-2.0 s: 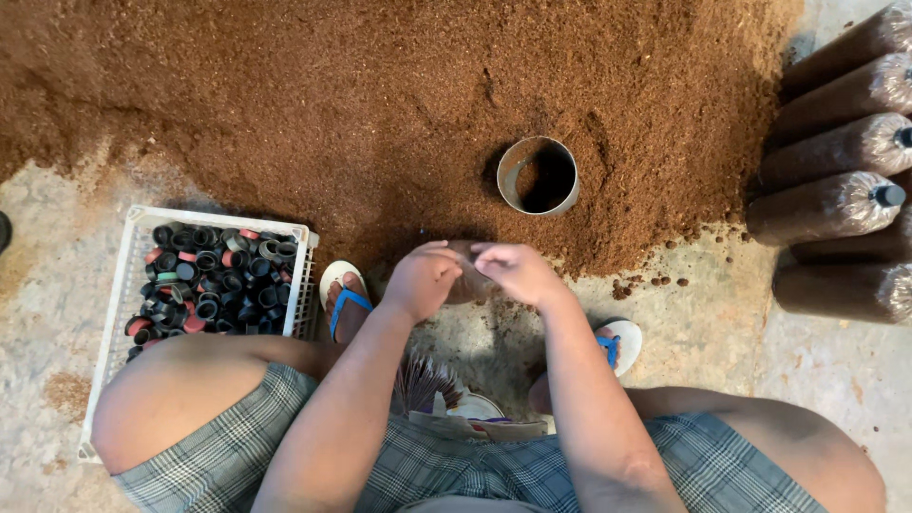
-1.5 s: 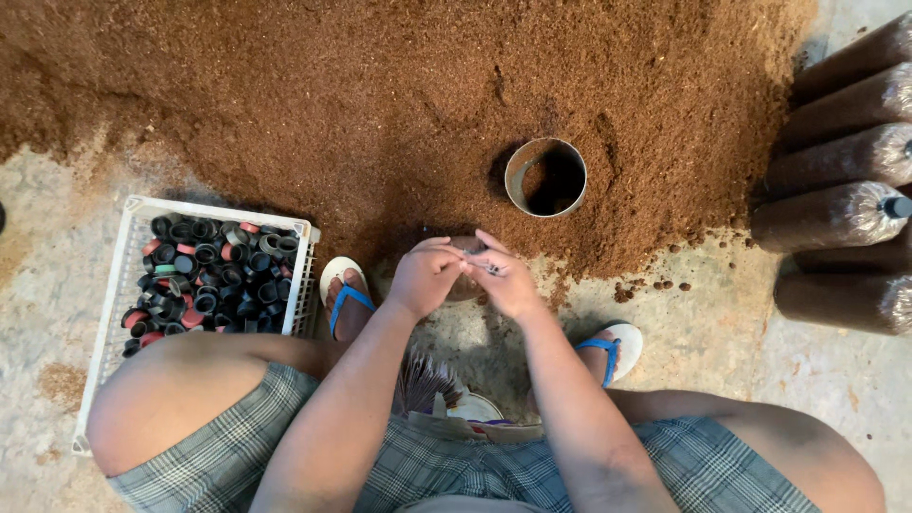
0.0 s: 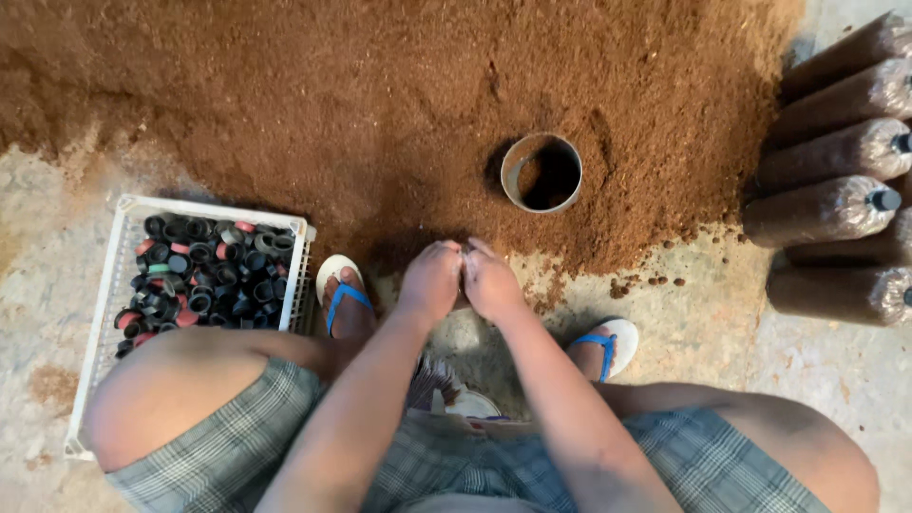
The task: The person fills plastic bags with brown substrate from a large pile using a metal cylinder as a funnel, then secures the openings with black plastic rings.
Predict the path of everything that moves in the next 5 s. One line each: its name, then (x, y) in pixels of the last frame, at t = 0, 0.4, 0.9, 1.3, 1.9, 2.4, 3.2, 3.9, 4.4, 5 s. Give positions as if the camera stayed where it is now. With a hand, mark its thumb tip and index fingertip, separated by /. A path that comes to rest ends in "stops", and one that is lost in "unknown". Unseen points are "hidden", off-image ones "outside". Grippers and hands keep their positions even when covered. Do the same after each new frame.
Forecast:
open clear plastic bag of brown substrate: (463, 274) (462, 284) (467, 282) (472, 289) (466, 286) (480, 289) (476, 289) (468, 275) (463, 270) (463, 264)
left hand: (463, 257)/(460, 264) (456, 247)/(461, 241) (433, 236)/(438, 257) (481, 242)/(460, 245) (439, 272)/(432, 241) (472, 288)/(460, 262) (465, 336)/(464, 296) (461, 272)/(451, 280) (458, 267)/(453, 268) (467, 274)/(461, 244)
right hand: (467, 268)/(466, 265) (464, 269)/(458, 257) (511, 235)/(491, 251) (486, 249)/(503, 269) (483, 290)/(493, 288) (474, 314)/(485, 274) (463, 266)/(455, 256) (462, 293)/(457, 267) (459, 272)/(459, 262) (470, 259)/(471, 265)

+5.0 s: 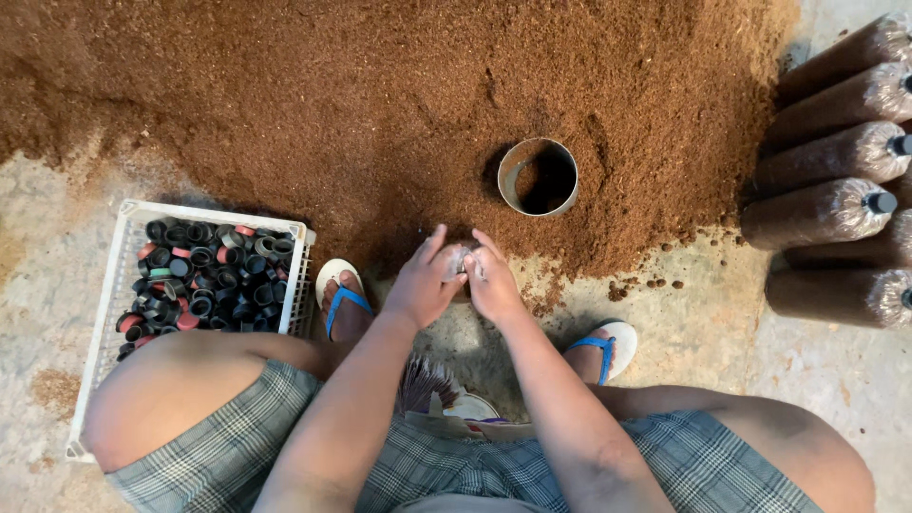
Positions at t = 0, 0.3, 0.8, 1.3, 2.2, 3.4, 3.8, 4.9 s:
open clear plastic bag of brown substrate: (460, 266) (462, 261) (461, 273) (468, 284) (475, 276) stops
gray metal cylinder: (537, 177) (537, 177) (537, 177) (537, 177) (537, 177) (598, 137) (585, 234) (551, 280)
left hand: (465, 277)/(459, 246) (466, 259)/(463, 250) (457, 277)/(459, 262) (460, 256)/(462, 256) (453, 268)/(450, 272) (551, 181)/(557, 120) (597, 264)/(572, 205) (542, 328)/(523, 290)
right hand: (468, 261)/(469, 267) (471, 250)/(466, 252) (468, 274)/(466, 265) (486, 270)/(484, 259) (483, 314)/(480, 240) (553, 190)/(643, 116) (580, 210)/(635, 189) (540, 260)/(583, 247)

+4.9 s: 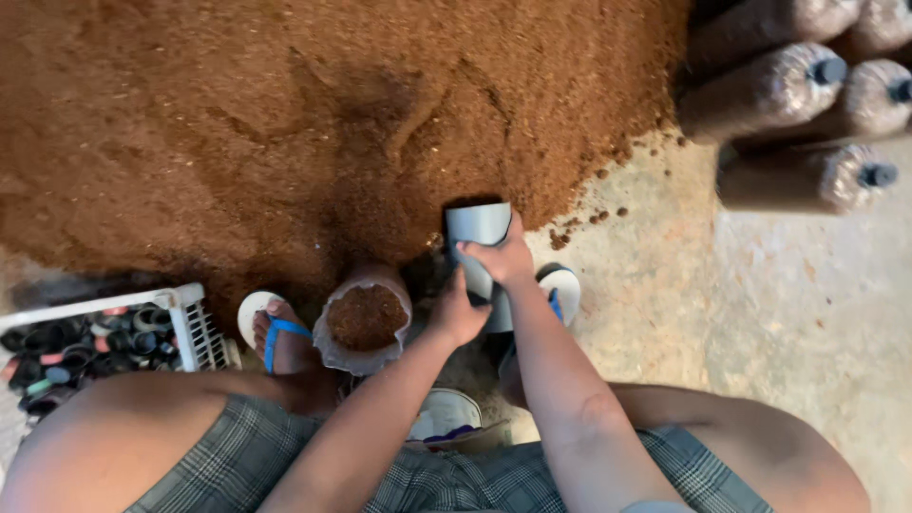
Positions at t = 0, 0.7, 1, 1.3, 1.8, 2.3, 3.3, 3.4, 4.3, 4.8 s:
open clear plastic bag of brown substrate: (365, 319) (365, 319) (372, 341) (375, 313) (371, 325) (364, 331) (383, 310) stops
gray metal cylinder: (483, 256) (435, 222) (436, 222) (468, 215) (461, 275) (445, 260) (437, 222) (409, 211) (442, 160) (444, 160)
left hand: (488, 307)/(460, 269) (486, 296)/(477, 263) (384, 299)/(386, 298) (359, 314)/(361, 281) (347, 325)/(355, 273) (334, 320)/(345, 293) (343, 291)/(352, 269) (340, 278)/(349, 245) (408, 206)/(394, 144) (365, 304)/(326, 258)
right hand: (461, 245)/(510, 208) (404, 232)/(447, 155) (409, 248)/(431, 151) (440, 270)/(412, 168) (449, 337)/(363, 274) (448, 348)/(350, 304) (450, 300)/(348, 269) (445, 256)/(367, 207) (438, 200)/(466, 131) (392, 258)/(426, 300)

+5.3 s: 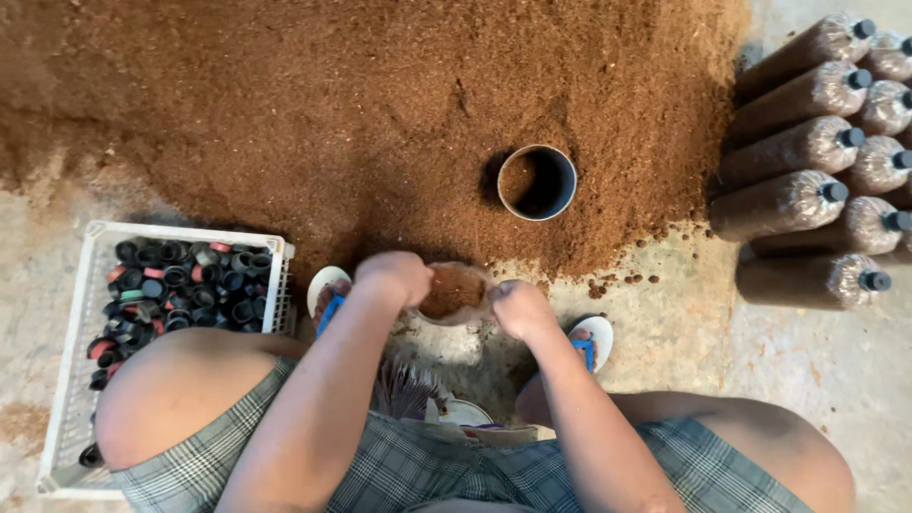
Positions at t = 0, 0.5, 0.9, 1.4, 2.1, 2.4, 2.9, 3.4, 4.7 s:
open clear plastic bag of brown substrate: (453, 294) (453, 292) (453, 293) (460, 304) (467, 296) (469, 299) (463, 299) (464, 283) (476, 267)
left hand: (429, 274)/(412, 286) (428, 283)/(407, 294) (411, 304)/(398, 330) (456, 353)/(459, 306) (457, 295)/(447, 302) (463, 308)/(457, 304) (456, 278)/(458, 281) (457, 273)/(453, 274) (479, 255)/(475, 246)
right hand: (493, 292)/(491, 310) (478, 302)/(479, 318) (486, 309)/(487, 327) (479, 289)/(496, 279) (489, 286)/(485, 275) (486, 278)/(484, 277) (485, 295)/(481, 296) (459, 286)/(472, 239) (492, 243)/(482, 246)

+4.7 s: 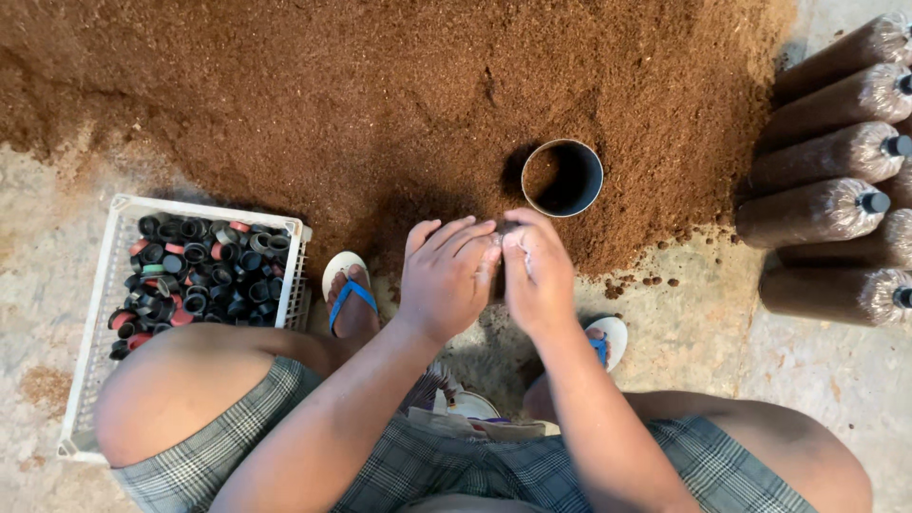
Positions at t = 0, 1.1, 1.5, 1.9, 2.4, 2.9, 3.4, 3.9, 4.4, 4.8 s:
open clear plastic bag of brown substrate: (496, 261) (488, 270) (477, 286) (478, 290) (475, 301) (472, 291) (466, 290) (480, 298) (477, 279) (466, 262)
left hand: (500, 250)/(496, 239) (484, 259)/(478, 262) (481, 284)/(476, 280) (446, 242)/(437, 263) (499, 277)/(470, 236) (452, 289)/(431, 246) (430, 290)/(423, 245) (469, 324)/(460, 309) (473, 282)/(464, 288) (458, 260)/(455, 265)
right hand: (514, 238)/(503, 240) (498, 249)/(489, 255) (482, 276)/(482, 278) (518, 248)/(485, 257) (496, 267)/(497, 285) (482, 292)/(493, 298) (489, 293)/(485, 246) (476, 274)/(468, 274) (480, 271)/(470, 267) (481, 265)/(475, 224)

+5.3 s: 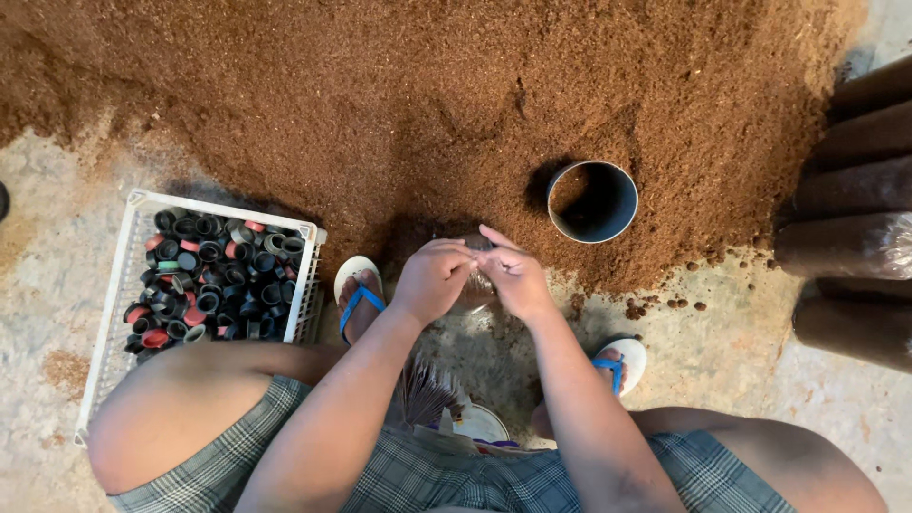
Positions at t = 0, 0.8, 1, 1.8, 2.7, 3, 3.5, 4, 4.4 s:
open clear plastic bag of brown substrate: (475, 275) (480, 276) (492, 275) (482, 303) (482, 305) (487, 309) (476, 309) (470, 311) (467, 306)
left hand: (474, 263)/(476, 264) (482, 265)/(484, 250) (493, 260)/(496, 250) (478, 289)/(479, 281) (476, 328)/(467, 302) (475, 341)/(470, 336) (475, 324)/(470, 318) (467, 330)/(469, 306) (458, 310)/(452, 300)
right hand: (480, 260)/(475, 264) (489, 263)/(485, 271) (509, 255)/(498, 267) (479, 310)/(498, 264) (467, 348)/(482, 256) (477, 360)/(491, 264) (462, 346)/(465, 267) (452, 328)/(461, 278) (446, 326)/(460, 277)

